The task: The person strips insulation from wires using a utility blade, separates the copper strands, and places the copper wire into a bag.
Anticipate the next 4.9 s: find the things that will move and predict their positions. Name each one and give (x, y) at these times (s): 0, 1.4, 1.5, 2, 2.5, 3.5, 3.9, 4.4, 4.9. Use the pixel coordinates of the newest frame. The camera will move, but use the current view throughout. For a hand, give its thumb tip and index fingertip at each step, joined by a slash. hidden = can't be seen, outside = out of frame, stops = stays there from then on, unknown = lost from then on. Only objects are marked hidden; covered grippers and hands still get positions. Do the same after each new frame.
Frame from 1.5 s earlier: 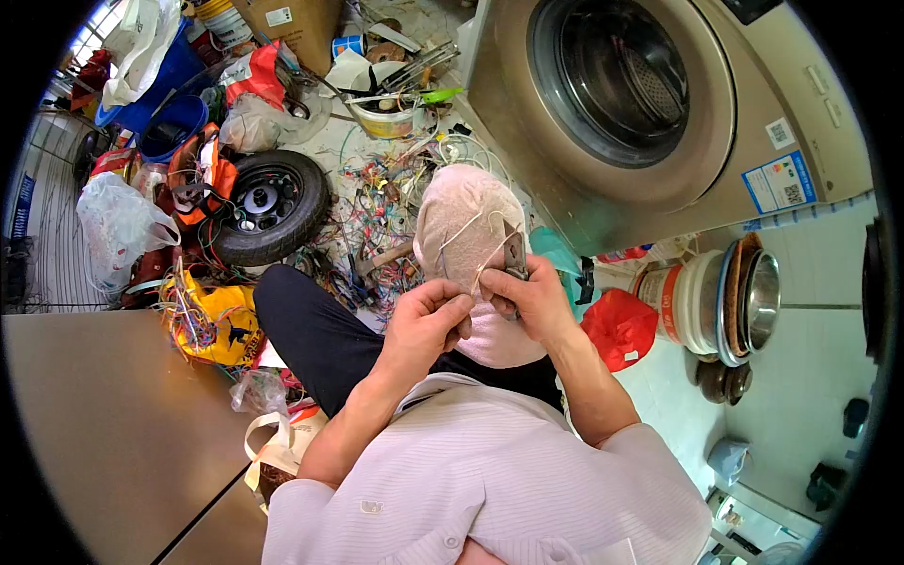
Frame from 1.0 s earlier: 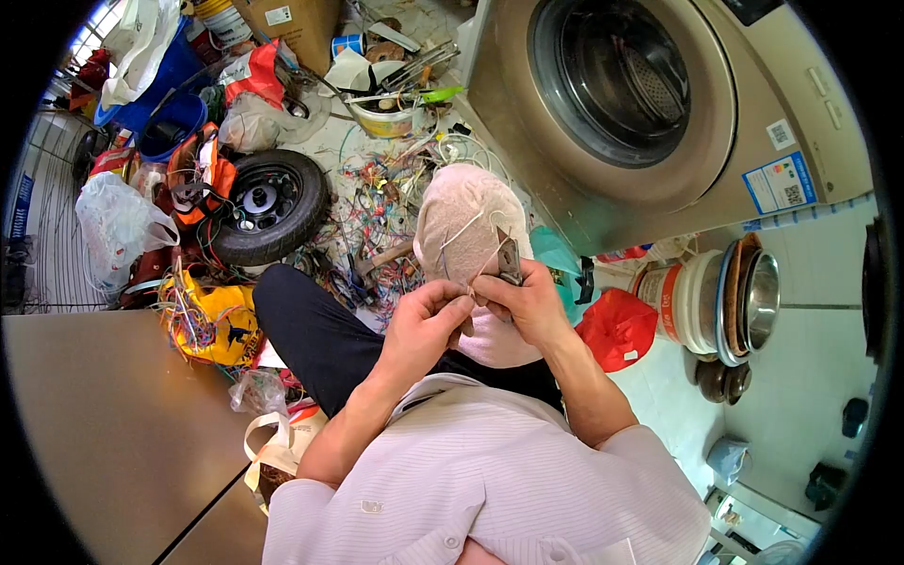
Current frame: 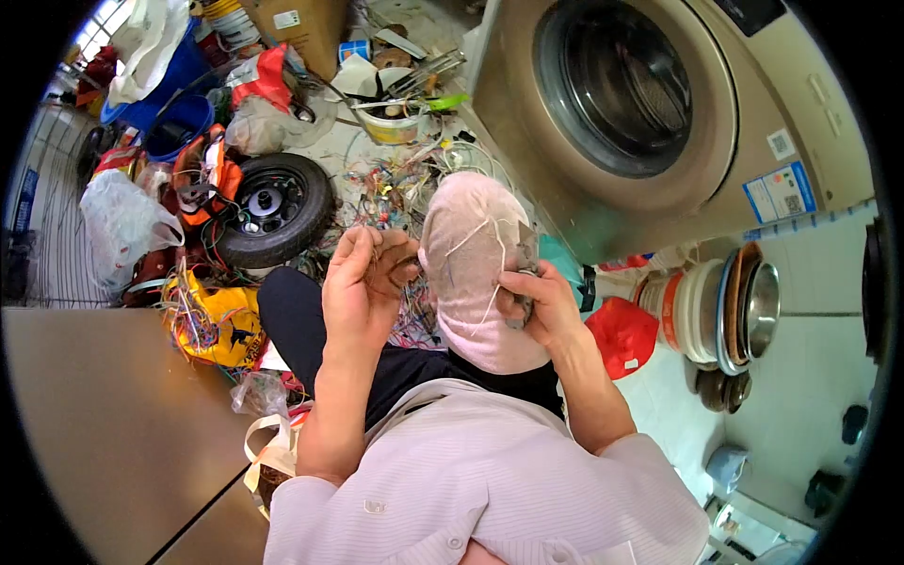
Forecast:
metal utility knife: (524, 268) (468, 149) (476, 171) (563, 187) (576, 187) (535, 183) (466, 151) (460, 217) (444, 256)
thick white cable: hidden hidden hidden hidden hidden (406, 156) (418, 243) (429, 271) (434, 290)
left hand: (361, 232)/(375, 239) (248, 395)/(223, 386) (276, 323)/(253, 309) (419, 251)/(412, 252) (417, 182)/(414, 175) (390, 121)/(391, 115) (423, 200)/(423, 188) (414, 216)/(423, 215) (399, 198)/(407, 209)
right hand: (506, 276)/(505, 278) (455, 161)/(459, 156) (479, 178)/(481, 162) (551, 184)/(551, 170) (563, 182)/(561, 170) (536, 193)/(535, 172) (435, 164)/(434, 163) (429, 220)/(436, 214) (424, 252)/(427, 247)

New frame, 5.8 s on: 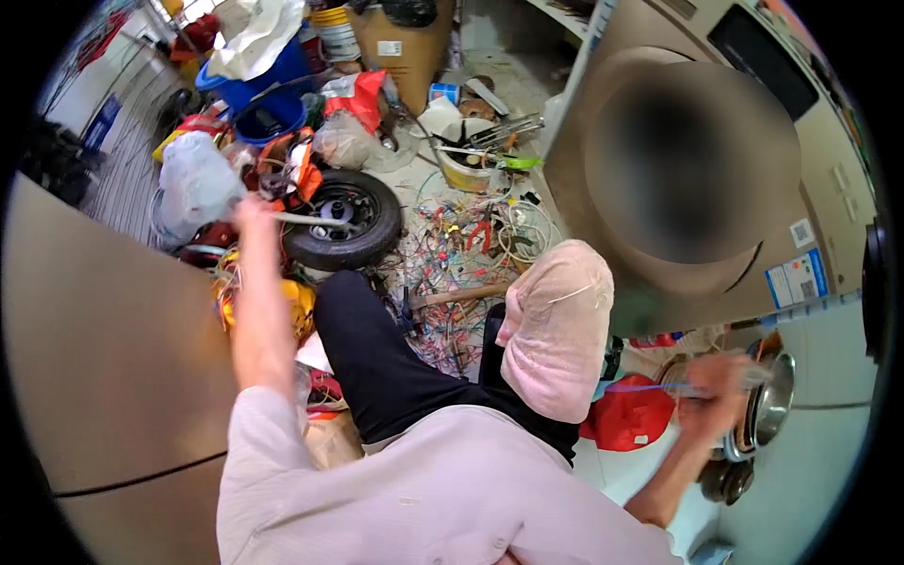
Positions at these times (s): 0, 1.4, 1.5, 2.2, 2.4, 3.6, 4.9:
metal utility knife: (734, 376) (508, 279) (506, 285) (649, 291) (589, 273) (563, 258) (586, 303)
thick white cable: (299, 219) (458, 305) (460, 302) (215, 279) (198, 273) hidden hidden
thin blue wire: (653, 387) hidden hidden (523, 268) (512, 309) (505, 304) (537, 394)
thin brown copper wire: hidden hidden hidden (557, 317) (550, 312) (518, 287) (536, 322)
left hand: (257, 185)/(259, 187) (460, 263)/(472, 271) (464, 260)/(476, 266) (194, 264)/(202, 265) (169, 247)/(180, 250) (485, 308)/(500, 309) (514, 339)/(515, 340)
right hand: (729, 373)/(718, 369) (480, 275)/(481, 266) (481, 278)/(481, 268) (650, 264)/(638, 264) (569, 251)/(562, 251) (542, 242)/(534, 248) (558, 302)/(555, 313)

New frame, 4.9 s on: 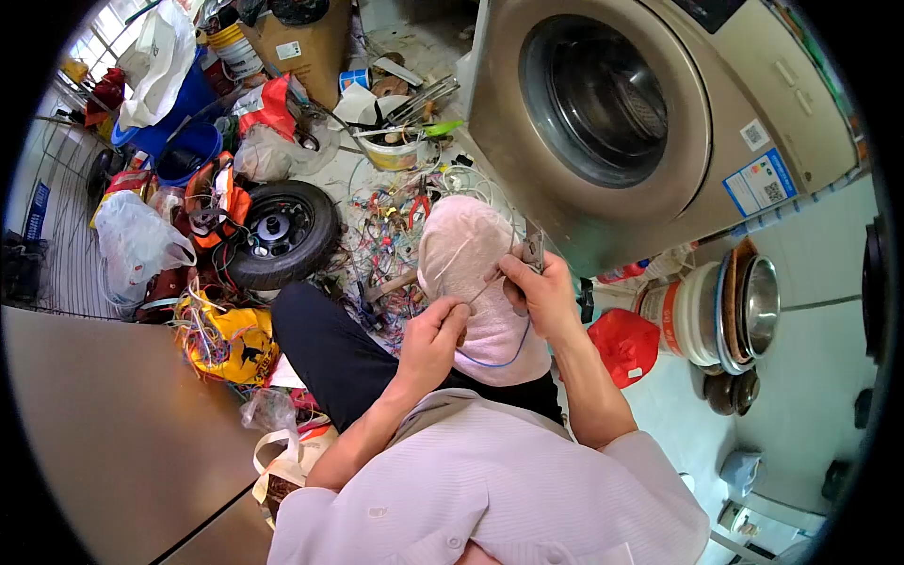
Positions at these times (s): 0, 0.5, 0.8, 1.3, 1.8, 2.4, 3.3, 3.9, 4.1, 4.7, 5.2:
metal utility knife: (533, 256) (486, 181) (465, 229) (462, 253) (476, 250) (480, 251) (477, 265) (477, 267) (480, 265) (484, 263) (489, 265)
thin blue wire: (506, 362) (481, 336) (470, 323) (473, 318) (483, 317) (456, 357) (445, 346) (438, 353) (435, 356) (428, 363) (419, 390)
thin brown copper wire: (484, 288) (442, 244) (435, 228) (445, 228) (463, 222) (454, 266) (457, 236) (467, 237) (467, 239) (459, 268) (444, 293)
left hand: (466, 312)/(469, 312) (427, 284)/(433, 295) (428, 264)/(429, 274) (440, 263)/(435, 267) (449, 272)/(446, 274) (420, 342)/(415, 349) (448, 276)/(445, 275) (446, 291)/(443, 288) (438, 305)/(436, 302) (417, 344)/(415, 347) (401, 367)/(400, 363)
right hand: (502, 261)/(503, 273) (469, 185)/(469, 194) (457, 239)/(461, 213) (462, 264)/(455, 240) (476, 260)/(469, 239) (481, 257)/(474, 238) (474, 272)/(470, 251) (475, 274)/(470, 255) (476, 272)/(471, 253) (482, 272)/(477, 252) (487, 272)/(482, 253)

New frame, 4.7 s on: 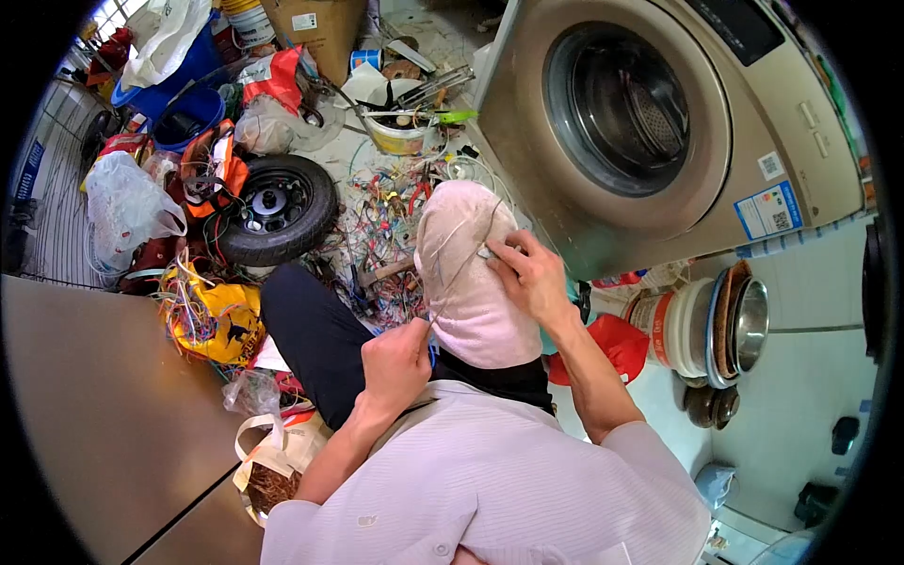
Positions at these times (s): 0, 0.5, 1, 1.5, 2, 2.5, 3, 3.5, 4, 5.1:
metal utility knife: (497, 257) (502, 260) (503, 259) (510, 258) (540, 248) (477, 297) (511, 236) (526, 250) (504, 269) (513, 261)
thin blue wire: (434, 356) (422, 383) (409, 421) (419, 414) (427, 391) (358, 371) (464, 328) (456, 339) stops
thin brown copper wire: (473, 260) (455, 284) (448, 298) (452, 295) (440, 301) (401, 288) (483, 221) (489, 240) (482, 241) (497, 233)
left hand: (423, 335)/(421, 338) (404, 359)/(404, 354) (391, 368)/(395, 375) (394, 373)/(398, 377) (394, 364)/(394, 361) (350, 299)/(352, 289) (458, 282)/(460, 268) (472, 267)/(475, 278) stops
right hand: (494, 266)/(492, 245) (499, 266)/(497, 246) (500, 267)/(498, 247) (507, 259)/(503, 240) (535, 245)/(536, 226) (454, 310)/(457, 299) (486, 225)/(480, 233) (517, 259)/(525, 237) (503, 277)/(502, 255) (509, 272)/(505, 248)

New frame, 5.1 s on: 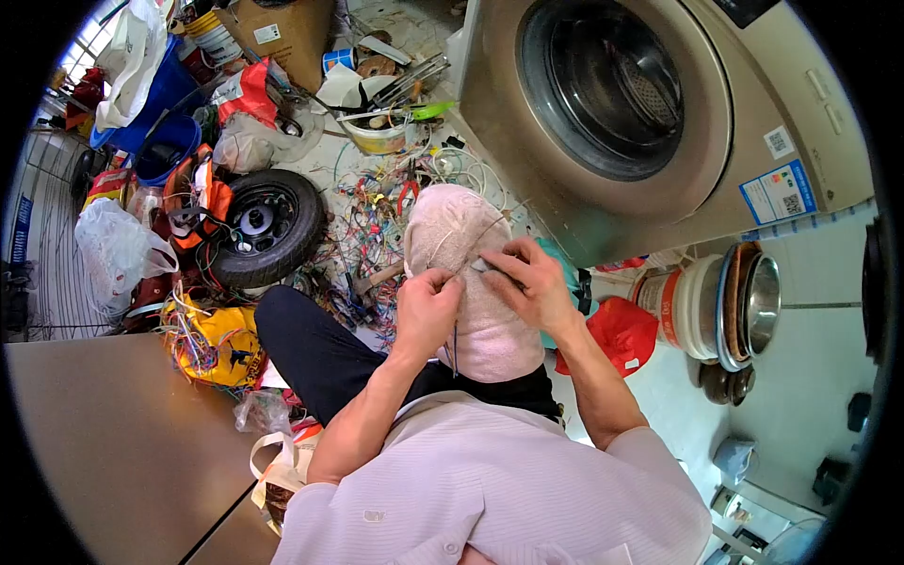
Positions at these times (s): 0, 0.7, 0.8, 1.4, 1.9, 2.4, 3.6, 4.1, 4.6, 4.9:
metal utility knife: (494, 271) (490, 267) (490, 267) (493, 266) (529, 260) (486, 275) (487, 281) (492, 276) (523, 269) (487, 283)
thin blue wire: (449, 353) (447, 369) (446, 373) (422, 394) (454, 423) (464, 391) (467, 394) (444, 416) (430, 423) (431, 422)
thin brown copper wire: (477, 239) (476, 246) (474, 249) (457, 281) (470, 277) (470, 244) (471, 257) (452, 282) (441, 287) (440, 308)
left hand: (458, 282)/(459, 284) (448, 302)/(447, 300) (445, 308)/(444, 305) (416, 354)/(413, 354) (433, 318)/(443, 330) (453, 285)/(458, 301) (437, 319)/(438, 321) (418, 359)/(418, 362) (396, 371)/(401, 376) (411, 365)/(415, 368)
right hand: (491, 283)/(484, 258) (486, 275)/(483, 254) (486, 275)/(483, 253) (491, 274)/(489, 253) (526, 263)/(514, 248) (485, 285)/(478, 260) (488, 290)/(478, 268) (492, 284)/(485, 261) (501, 275)/(494, 260) (453, 297)/(456, 302)

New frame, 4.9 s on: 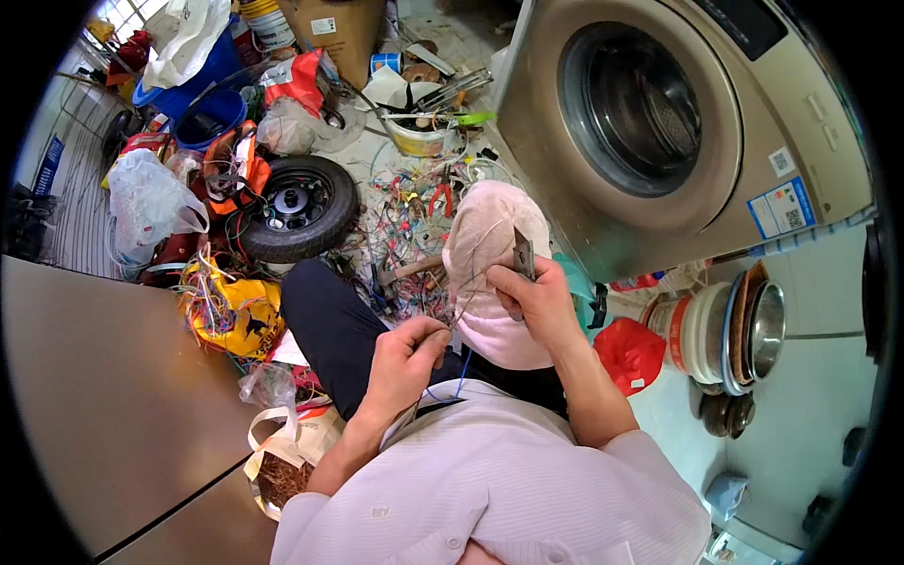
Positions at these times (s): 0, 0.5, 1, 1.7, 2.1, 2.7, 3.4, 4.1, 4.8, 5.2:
metal utility knife: (524, 263) (523, 267) (505, 268) (497, 272) (496, 284) (495, 272) (640, 256) (392, 197) (387, 259) (386, 281)
thin blue wire: (455, 394) (461, 404) (455, 379) (458, 371) (461, 359) (439, 353) (353, 329) (326, 365) (325, 374) (317, 348)
thin brown copper wire: (477, 282) (486, 279) (469, 293) (462, 287) (455, 285) (448, 263) (341, 250) (321, 294) stops
left hand: (443, 335)/(445, 339) (453, 334)/(455, 342) (472, 317)/(475, 317) (459, 288)/(463, 293) (450, 277)/(452, 276) (420, 251)/(422, 253) (305, 247)/(308, 252) (263, 275)/(271, 278) (267, 276)/(275, 280) (253, 269)/(258, 274)
right hand: (492, 272)/(493, 278) (495, 268)/(489, 273) (471, 281)/(475, 284) (469, 282)/(468, 285) (470, 287)/(471, 289) (483, 262)/(481, 260) (639, 221)/(636, 227) (382, 215)/(369, 201) (371, 273)/(369, 256) (374, 301)/(388, 303)

